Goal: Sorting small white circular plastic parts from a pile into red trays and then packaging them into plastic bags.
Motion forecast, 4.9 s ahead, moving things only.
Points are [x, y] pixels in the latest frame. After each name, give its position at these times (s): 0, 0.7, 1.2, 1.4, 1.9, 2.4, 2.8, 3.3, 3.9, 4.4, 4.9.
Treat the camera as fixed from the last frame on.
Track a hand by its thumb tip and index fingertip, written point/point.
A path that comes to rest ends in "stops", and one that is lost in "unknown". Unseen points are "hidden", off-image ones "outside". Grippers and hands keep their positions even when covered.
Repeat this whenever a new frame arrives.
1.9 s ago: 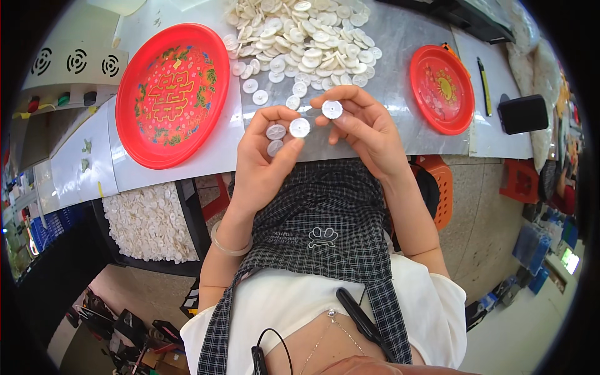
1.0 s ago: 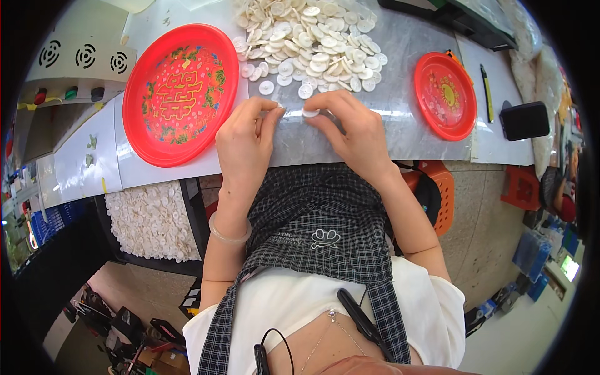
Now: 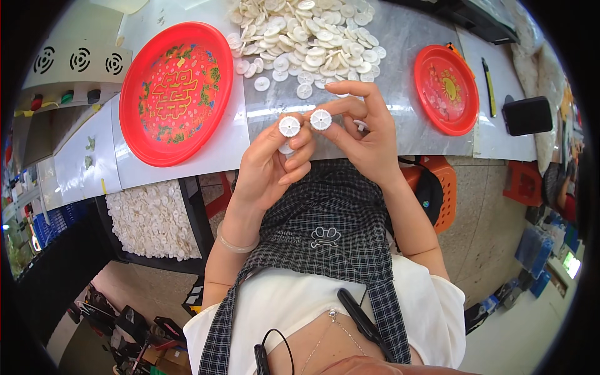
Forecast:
white plastic disc: [262, 83] [262, 83] [262, 83] [262, 83] [273, 87] [286, 112] [288, 116] [273, 124] hidden hidden hidden
white plastic disc: [304, 91] [304, 91] [304, 91] [304, 91] [328, 92] [326, 106] [326, 107] [385, 96] hidden hidden hidden
white plastic disc: hidden hidden hidden hidden hidden hidden [306, 79] [306, 79] [305, 85] [289, 110] [298, 119]
white plastic disc: hidden hidden hidden hidden hidden hidden hidden hidden [322, 84] [324, 87] [335, 85]
handful of white discs: [286, 148] [286, 147] [246, 131] [248, 125] [253, 112] [273, 142] [278, 143] [274, 137] [270, 132] [266, 128] [274, 135]
handful of white discs: [361, 126] [361, 125] [357, 117] [356, 113] [352, 105] [358, 114] [358, 115] [382, 121] hidden hidden [370, 97]
left hand: [278, 117]/[313, 116] [278, 116]/[308, 125] [246, 98]/[251, 111] [273, 96]/[256, 84] [273, 92]/[266, 93] [267, 100]/[289, 124] [271, 101]/[286, 131] [258, 94]/[271, 124] [310, 96]/[299, 77] [294, 116]/[289, 104] [311, 132]/[293, 110]
right hand: [321, 123]/[331, 91] [321, 122]/[331, 88] [349, 104]/[352, 89] [312, 102]/[317, 84] [325, 106]/[323, 88] [316, 122]/[325, 94] [316, 124]/[326, 96] [372, 98]/[375, 84] [333, 93]/[336, 81] [328, 95]/[333, 82] [342, 91]/[337, 86]

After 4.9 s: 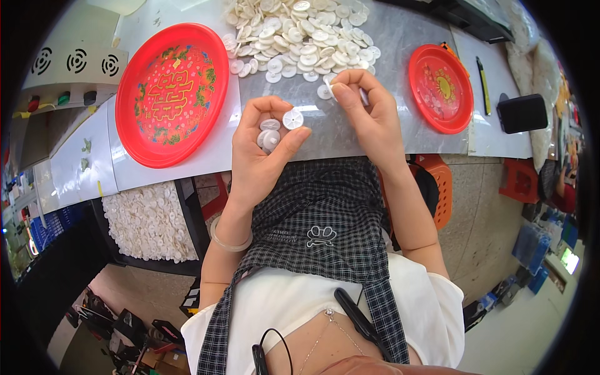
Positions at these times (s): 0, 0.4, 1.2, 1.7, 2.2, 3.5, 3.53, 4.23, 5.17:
white plastic disc: [292, 119] [276, 109] hidden hidden hidden hidden hidden hidden hidden
white plastic disc: [329, 85] [339, 102] hidden hidden hidden hidden hidden hidden hidden
white plastic disc: [323, 92] [323, 92] [323, 92] [325, 95] [310, 114] hidden hidden hidden hidden
white plastic disc: hidden hidden hidden hidden [313, 75] [312, 83] [312, 87] [285, 89] hidden
white plastic disc: hidden hidden hidden [337, 82] [337, 82] [326, 101] [325, 102] [328, 99] [355, 97]
handful of white discs: [269, 135] [275, 131] [258, 126] [293, 115] [294, 152] [284, 103] [283, 103] [255, 112] [277, 110]
handful of white discs: [364, 97] [346, 136] [381, 113] [369, 126] [357, 138] [361, 108] [364, 107] [372, 111] [369, 119]
left hand: [305, 132]/[287, 110] [266, 115]/[286, 99] [276, 110]/[286, 99] [320, 98]/[314, 93] [295, 115]/[322, 117] [308, 93]/[301, 77] [308, 96]/[300, 82] [283, 97]/[280, 87] [308, 104]/[306, 99]
right hand: [336, 91]/[332, 87] [345, 98]/[328, 109] [382, 94]/[368, 94] [344, 101]/[348, 96] [358, 99]/[342, 106] [335, 98]/[339, 84] [336, 97]/[340, 84] [343, 105]/[345, 88] [350, 104]/[342, 89]

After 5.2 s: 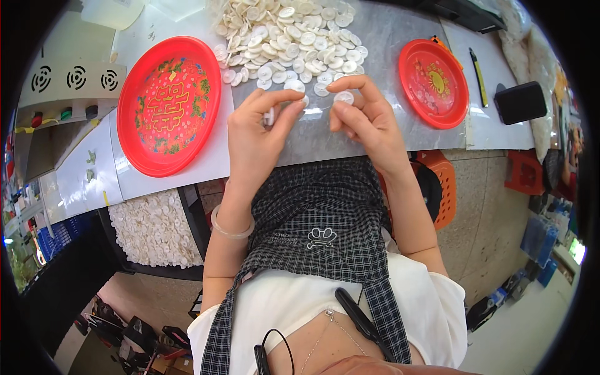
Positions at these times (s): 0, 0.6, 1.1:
white plastic disc: [344, 98] [336, 108] [355, 107]
white plastic disc: [304, 100] [292, 109] [279, 111]
handful of white discs: [269, 116] [259, 120] [274, 146]
left hand: [299, 109]/[297, 104] [282, 107]/[290, 110] [272, 111]/[286, 113]
right hand: [339, 106]/[331, 91] [325, 123]/[328, 104] [342, 106]/[339, 92]

